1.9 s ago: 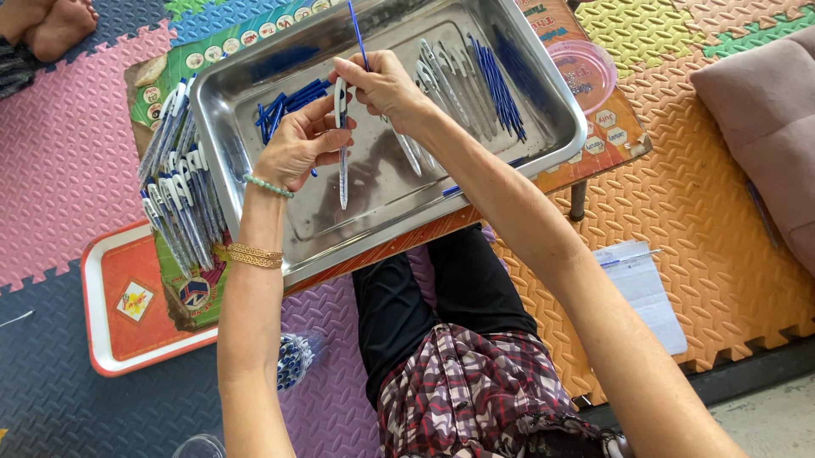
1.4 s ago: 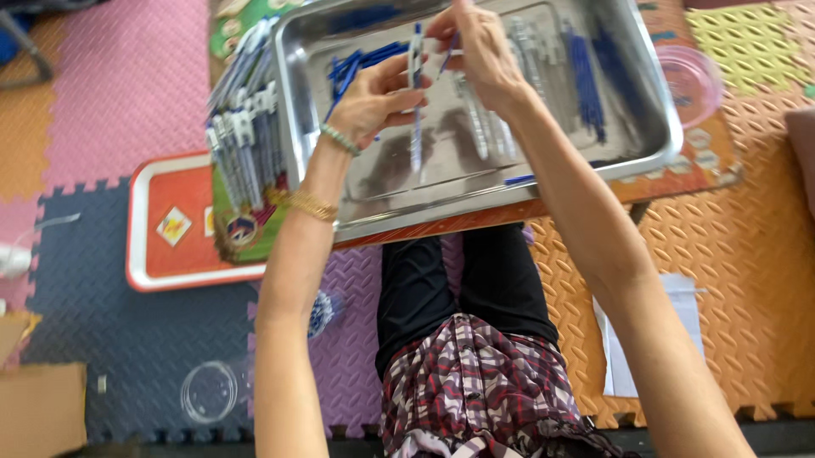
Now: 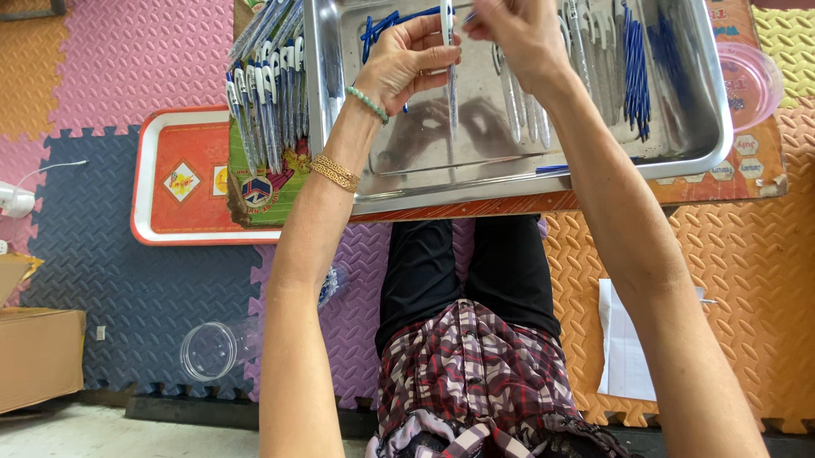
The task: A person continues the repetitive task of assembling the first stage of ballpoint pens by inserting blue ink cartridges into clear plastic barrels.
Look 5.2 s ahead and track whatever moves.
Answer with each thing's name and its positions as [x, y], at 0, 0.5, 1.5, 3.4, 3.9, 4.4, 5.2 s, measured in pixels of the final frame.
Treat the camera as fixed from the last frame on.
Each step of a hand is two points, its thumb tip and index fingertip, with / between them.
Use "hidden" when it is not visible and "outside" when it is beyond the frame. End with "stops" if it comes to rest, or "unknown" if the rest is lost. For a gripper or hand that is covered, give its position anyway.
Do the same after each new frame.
clear pen barrel with white clip: [451, 64] [458, 88] [438, 81] [465, 119] [467, 109] [465, 107] [463, 100]
thin blue ink cartridge: [471, 15] outside hidden hidden hidden hidden [519, 25]
left hand: [460, 54]/[458, 25] [472, 83]/[478, 43] [449, 78]/[458, 8] [478, 108]/[505, 59] [480, 96]/[491, 61] [480, 91]/[485, 68] [480, 83]/[497, 58]
right hand: outside [476, 0]/[471, 23] outside unknown

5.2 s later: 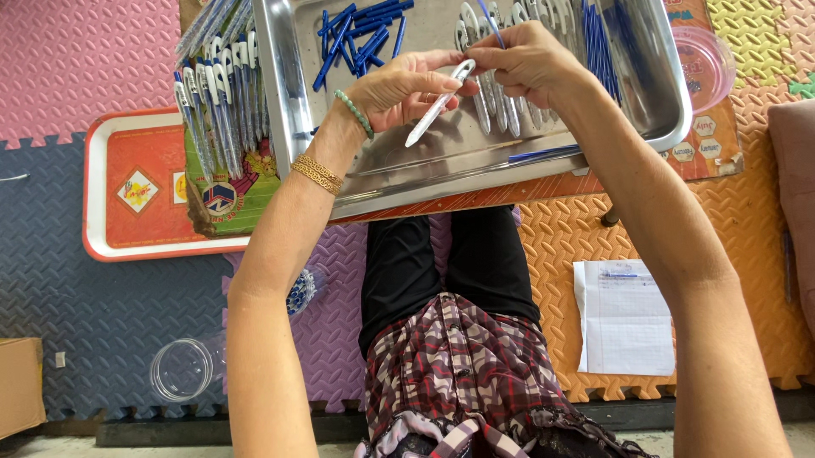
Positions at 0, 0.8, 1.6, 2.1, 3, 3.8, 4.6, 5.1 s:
clear pen barrel with white clip: [439, 103] [493, 73] [497, 79] hidden hidden hidden hidden hidden
thin blue ink cartridge: [492, 25] [771, 34] [585, 8] outside [468, 8] stops
left hand: [457, 88]/[471, 60] [490, 78]/[496, 62] [510, 76]/[488, 73] [515, 81]/[489, 89] [269, 5]/[271, 22] [245, 94]/[207, 95] [228, 88]/[210, 93] [226, 93]/[218, 105]
right hand: [469, 50]/[472, 61] [717, 49]/[722, 40] outside outside/[459, 10] outside/[454, 7] [441, 5]/[454, 16] [445, 8]/[459, 21] [447, 9]/[460, 21]

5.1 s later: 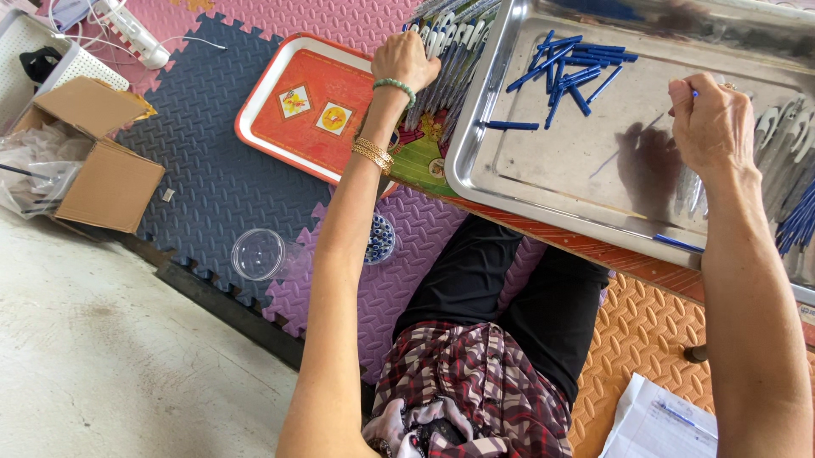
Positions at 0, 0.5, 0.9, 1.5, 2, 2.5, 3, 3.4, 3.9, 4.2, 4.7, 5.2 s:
clear pen barrel with white clip: hidden hidden [415, 67] [598, 71] [636, 97] [638, 103] [637, 111] [637, 114] [625, 111] [625, 119] stops
thin blue ink cartridge: [695, 93] [692, 95] [691, 95] [774, 62] [752, 57] [731, 64] [721, 70] [718, 74] [746, 63] [751, 63] [764, 70] [768, 73]
short blue plastic tube: hidden hidden hidden hidden hidden hidden hidden hidden [699, 54] [703, 61] [710, 73] [713, 71]
left hand: [429, 60]/[419, 66] [444, 68]/[428, 68] [432, 52]/[423, 44] [618, 65]/[633, 19] [668, 91]/[684, 54] [674, 96]/[688, 56] [675, 102]/[682, 68] [672, 101]/[672, 80] [656, 111]/[671, 93] [654, 116]/[680, 102] [654, 122]/[679, 109] [658, 123]/[681, 104]
right hand: [675, 79]/[678, 95] [673, 82]/[677, 99] [674, 82]/[678, 101] [715, 47]/[699, 52] [706, 50]/[702, 58] [684, 62]/[691, 68] [668, 75]/[676, 81] [662, 74]/[671, 81] [721, 53]/[704, 52] [712, 45]/[697, 71] [731, 41]/[721, 79] [730, 38]/[721, 74]

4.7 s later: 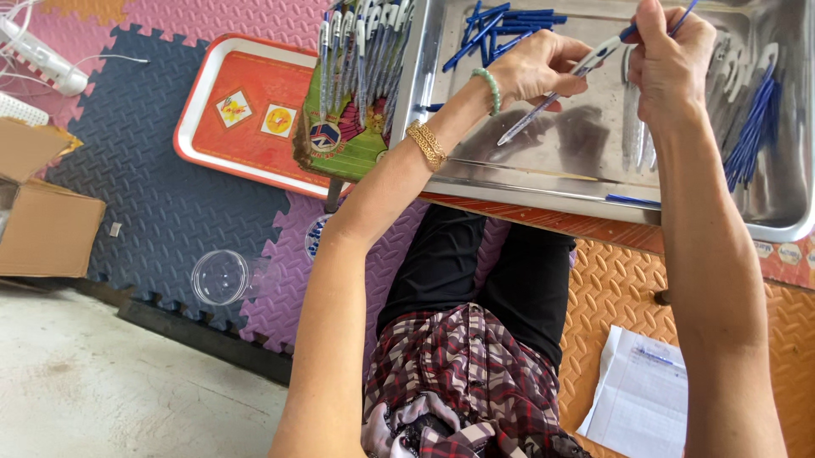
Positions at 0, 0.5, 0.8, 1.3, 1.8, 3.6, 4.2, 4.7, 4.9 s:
clear pen barrel with white clip: [560, 89] [561, 91] [558, 90] [557, 94] [563, 95] [563, 106] [566, 110] [559, 110] [556, 81]
short blue plastic tube: [629, 32] [631, 30] [629, 28] [626, 35] hidden hidden hidden hidden [609, 61]
left hand: [584, 89]/[605, 71] [588, 88]/[606, 66] [588, 87]/[599, 77] [585, 92]/[595, 79] [601, 90]/[612, 53] [601, 89]/[606, 54] [603, 94]/[614, 50] [595, 95]/[605, 59] [577, 44]/[582, 40]
right hand: outside/[641, 36] outside/[639, 31] outside/[638, 28] [639, 19]/[665, 23] [626, 26]/[638, 39] [645, 41]/[672, 43] [631, 38]/[668, 43] [666, 56]/[683, 42] [654, 51]/[655, 34]

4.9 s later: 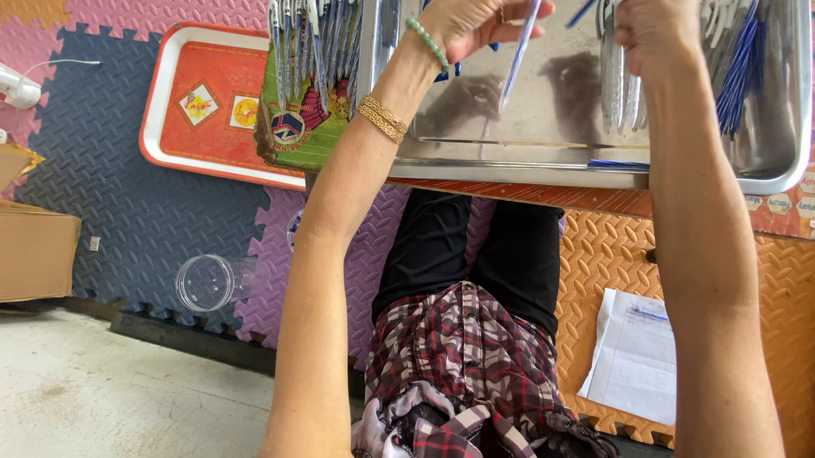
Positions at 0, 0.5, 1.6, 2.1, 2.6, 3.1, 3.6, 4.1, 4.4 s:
clear pen barrel with white clip: [523, 41] [547, 21] outside [591, 4] [574, 22] [558, 41] stops
thin blue ink cartridge: hidden outside outside outside outside outside [570, 8] [610, 13] [582, 20]
thin blue ink cartridge: hidden hidden hidden hidden outside [527, 2] [532, 3] [539, 4] [561, 9]
short blue plastic tube: [581, 13] hidden [506, 49] stops
right hand: outside [565, 9]/outside outside outside outside/[621, 0] outside [536, 36]/[540, 40] [586, 38]/[585, 41] [579, 44]/[579, 55]

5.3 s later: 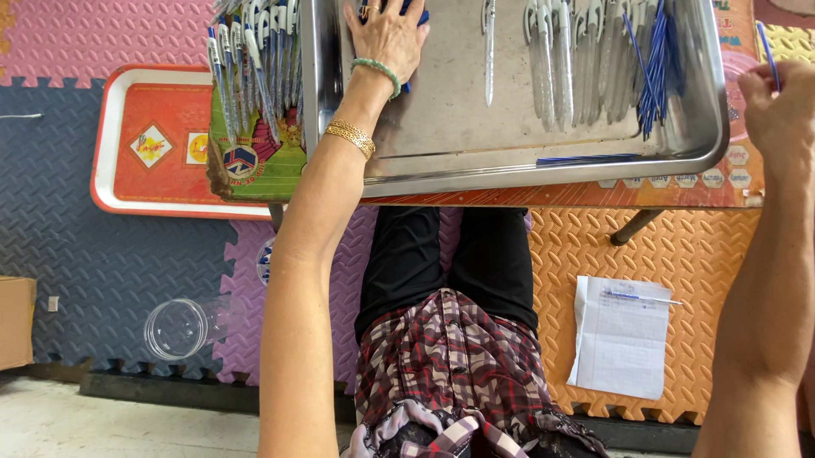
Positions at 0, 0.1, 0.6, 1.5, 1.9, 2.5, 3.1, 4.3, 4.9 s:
clear pen barrel with white clip: hidden hidden hidden hidden hidden hidden hidden [292, 17] [447, 40]
thin blue ink cartridge: [769, 57] [761, 68] [648, 55] outside [473, 41] [484, 32] [482, 31] outside outside
pile of short blue tubes: [392, 25] [392, 28] [396, 9] [387, 7] [390, 1] [367, 17] stops
left hand: [424, 28]/outside [418, 27]/outside [444, 36]/outside [446, 35]/outside [415, 18]/outside outside [290, 60]/[266, 43] [301, 16]/outside [462, 16]/outside
right hand: [742, 74]/[744, 75] [737, 81]/[750, 77] [652, 70]/[658, 66] [512, 25]/[510, 24] [496, 49]/[487, 43] [499, 43]/[498, 32] [496, 43]/[496, 31] outside/[489, 11] outside

